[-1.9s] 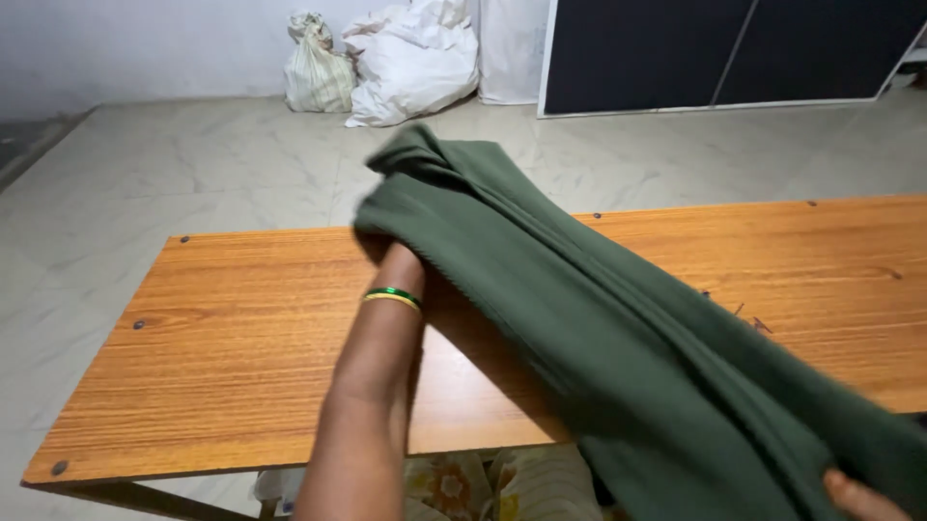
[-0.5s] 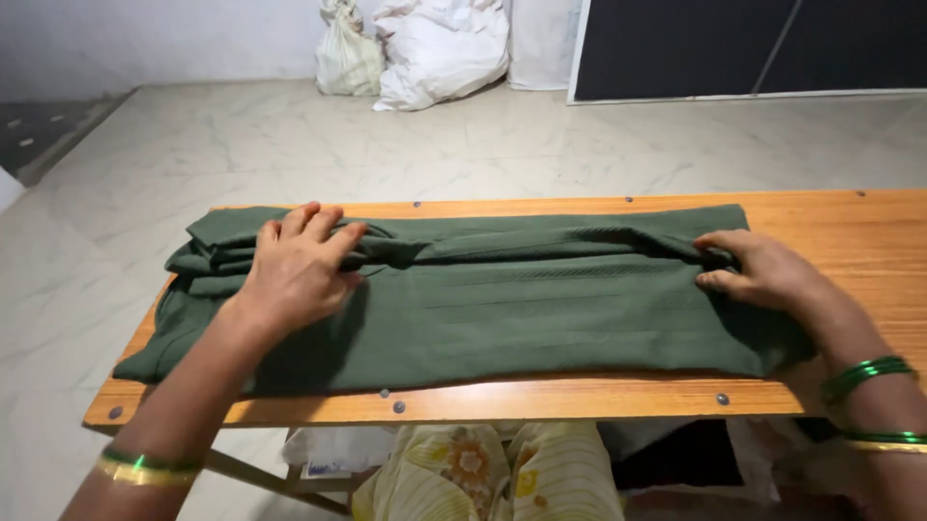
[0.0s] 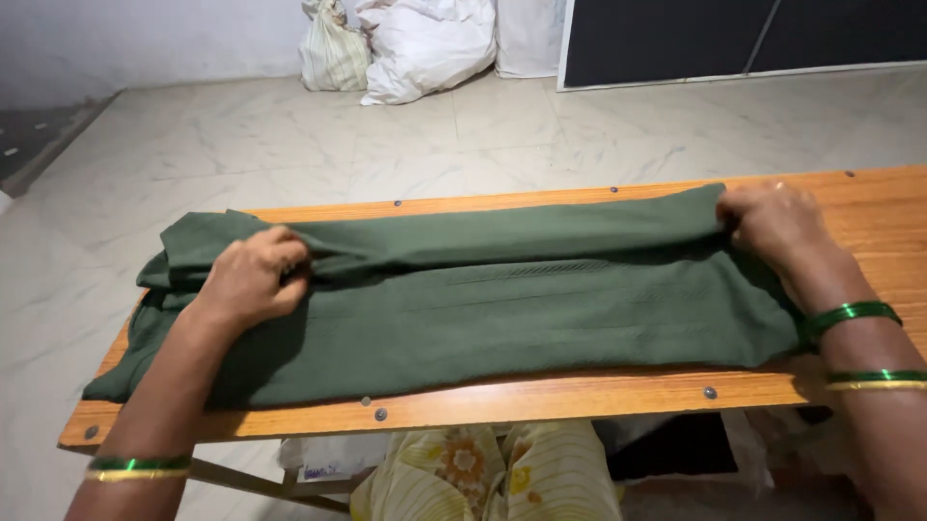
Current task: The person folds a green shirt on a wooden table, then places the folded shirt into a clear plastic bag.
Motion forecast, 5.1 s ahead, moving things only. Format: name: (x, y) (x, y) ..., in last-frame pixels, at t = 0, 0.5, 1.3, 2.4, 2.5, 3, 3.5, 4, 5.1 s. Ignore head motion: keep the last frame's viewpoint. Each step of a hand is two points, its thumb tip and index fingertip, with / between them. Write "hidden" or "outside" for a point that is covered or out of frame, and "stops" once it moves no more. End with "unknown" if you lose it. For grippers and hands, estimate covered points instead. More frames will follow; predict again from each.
dark green shirt: (463, 300) (452, 303) (427, 294) (436, 299) (433, 296) (434, 292) (455, 283) (453, 291) (478, 262)
left hand: (299, 272)/(300, 256) (341, 279)/(332, 248) (581, 258)/(559, 235) (675, 142)/(679, 146) (691, 150)/(693, 146) (722, 218)/(733, 211) (679, 260)/(692, 243) (429, 280)/(417, 265) (338, 210)/(324, 192)
right hand: (735, 223)/(721, 214) (754, 267)/(767, 235) (757, 286)/(767, 268) (723, 257)/(709, 227) (716, 254)/(697, 220) (688, 237)/(691, 214) (784, 182)/(775, 178) (687, 193)/(678, 180) (687, 199)/(693, 185)

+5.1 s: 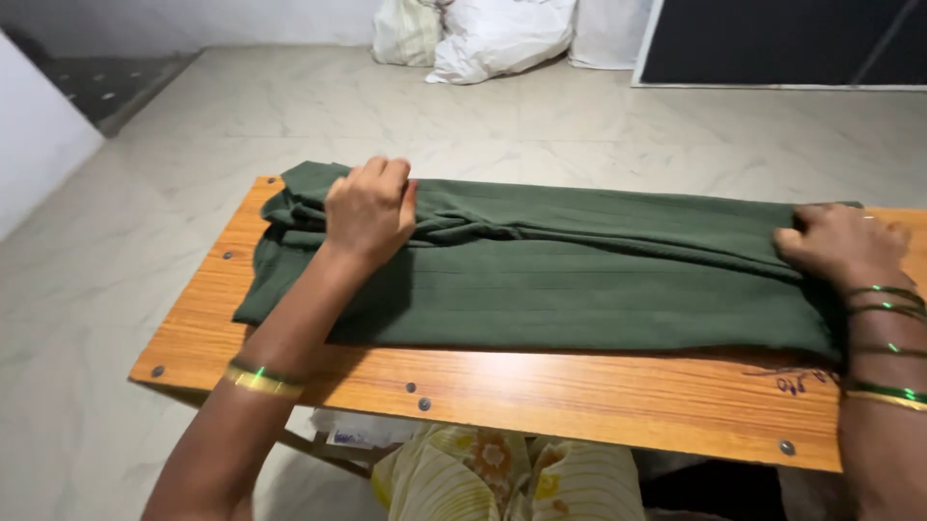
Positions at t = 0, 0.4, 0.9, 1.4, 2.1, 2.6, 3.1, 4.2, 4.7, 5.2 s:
dark green shirt: (543, 268) (543, 277) (538, 269) (560, 269) (549, 264) (560, 274) (562, 272) (512, 255) (521, 256) (535, 265)
left hand: (414, 194)/(403, 174) (305, 300)/(286, 296) (300, 272)/(286, 270) (327, 206)/(322, 200) (336, 225)/(345, 214) (337, 214)/(348, 203) (316, 231)/(333, 209) (328, 239)/(324, 232) (316, 220)/(305, 210) (323, 203)/(332, 205)
right hand: (790, 238)/(800, 222) (728, 261)/(739, 233) (738, 247)/(744, 227) (773, 277)/(772, 280) (427, 204)/(426, 161) (460, 175)/(463, 160) (426, 191)/(424, 174) (476, 103)/(466, 73) (463, 100)/(466, 75) (420, 239)/(400, 235)

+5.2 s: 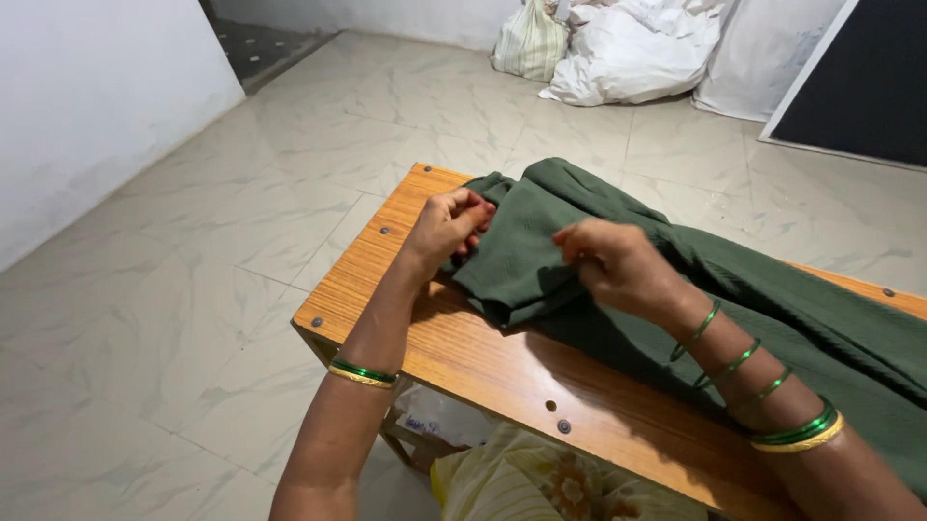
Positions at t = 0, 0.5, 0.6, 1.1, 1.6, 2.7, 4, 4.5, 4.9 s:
dark green shirt: (710, 318) (709, 318) (709, 317) (712, 317) (709, 317) (712, 320) (696, 303) stops
left hand: (488, 209)/(491, 211) (485, 205)/(485, 197) (493, 215)/(493, 198) (502, 248)/(505, 238) (503, 219)/(483, 216) (466, 228)/(481, 209) (508, 146)/(527, 112) (621, 43)/(619, 42) (549, 174)/(523, 116)
right hand: (586, 265)/(569, 257) (548, 303)/(521, 285) (555, 302)/(538, 292) (536, 306)/(516, 286) (530, 292)/(567, 297) (618, 297)/(598, 295) (676, 133)/(678, 126) (650, 101)/(645, 70) (665, 55)/(664, 46)

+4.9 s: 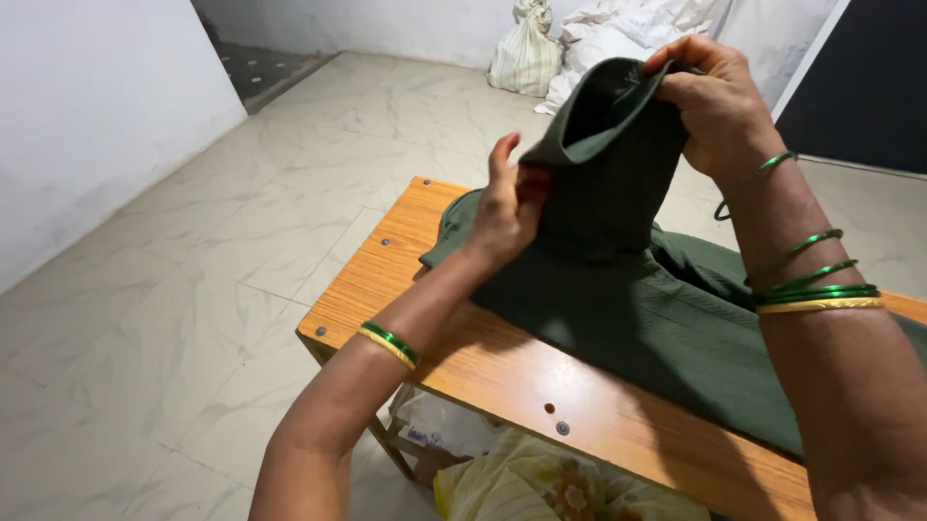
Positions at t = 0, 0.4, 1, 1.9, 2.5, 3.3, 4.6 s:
dark green shirt: (688, 311) (697, 317) (694, 330) (711, 336) (712, 334) (722, 329) (716, 352)
left hand: (541, 188)/(515, 133) (557, 274)/(560, 257) (500, 198)/(513, 201) (476, 284)/(494, 258) (414, 295)/(444, 282) (482, 246)/(475, 258) (443, 342)/(449, 305)
right hand: (648, 76)/(647, 67) (663, 101)/(650, 92) (579, 240)/(570, 235) (582, 365)/(559, 324) (594, 375)/(551, 352) (600, 291)/(604, 277) (760, 434)/(751, 403)

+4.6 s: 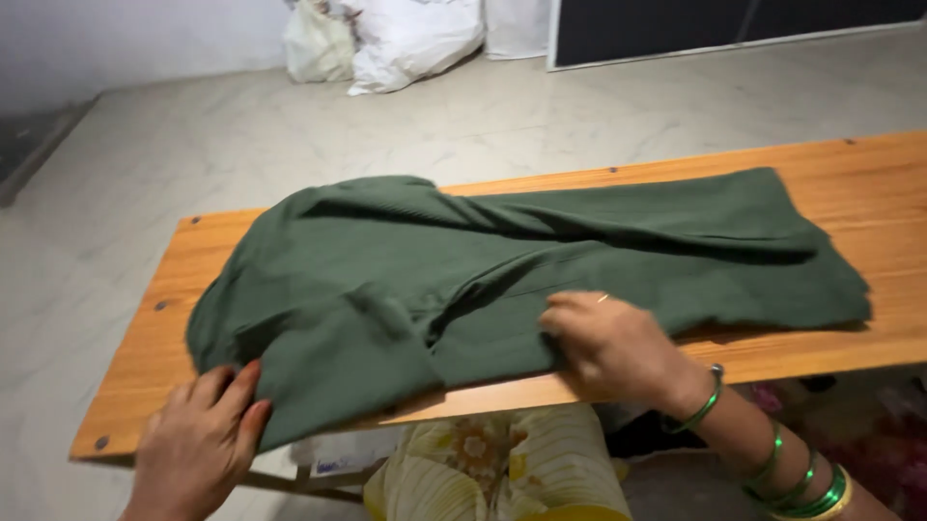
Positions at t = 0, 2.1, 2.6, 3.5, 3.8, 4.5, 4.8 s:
dark green shirt: (514, 282) (547, 271) (566, 247) (515, 265) (518, 259) (517, 263) (510, 265)
left hand: (265, 405)/(255, 363) (368, 190)/(371, 175) (235, 142)/(237, 122) (208, 295)/(216, 262) (223, 330)/(236, 288) (216, 335)/(219, 304) (215, 326)/(221, 300)

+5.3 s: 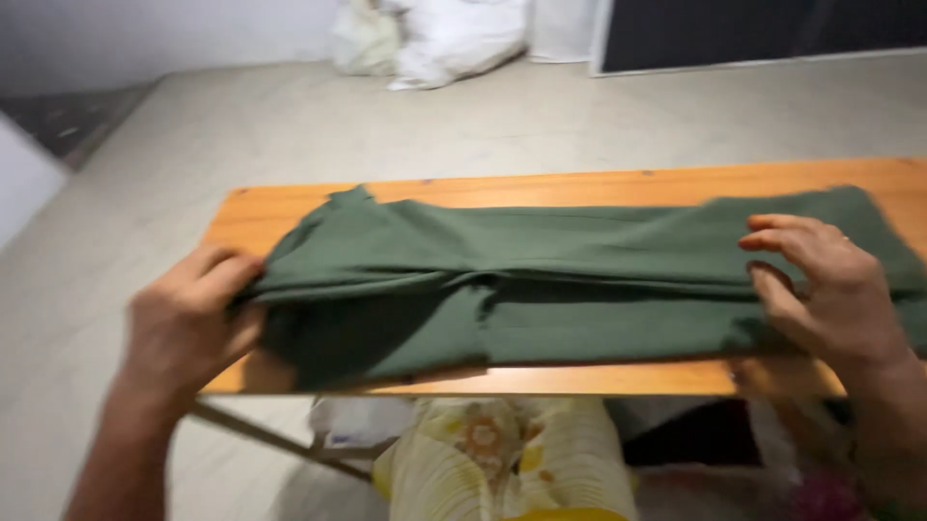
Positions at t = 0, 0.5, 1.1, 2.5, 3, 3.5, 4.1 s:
dark green shirt: (558, 284) (482, 294) (495, 306) (513, 288) (513, 278) (517, 280) (499, 283)
left hand: (260, 303)/(261, 266) (285, 246)/(273, 209) (300, 242)/(295, 245) (289, 230)/(302, 220) (262, 220)/(284, 218) (251, 212)/(259, 206) (251, 211)/(261, 203)
right hand: (756, 271)/(751, 241) (316, 286)/(299, 235) outside/(329, 508) (371, 227)/(334, 190) (353, 282)/(320, 248) (423, 167)/(416, 165) (393, 196)/(380, 193)

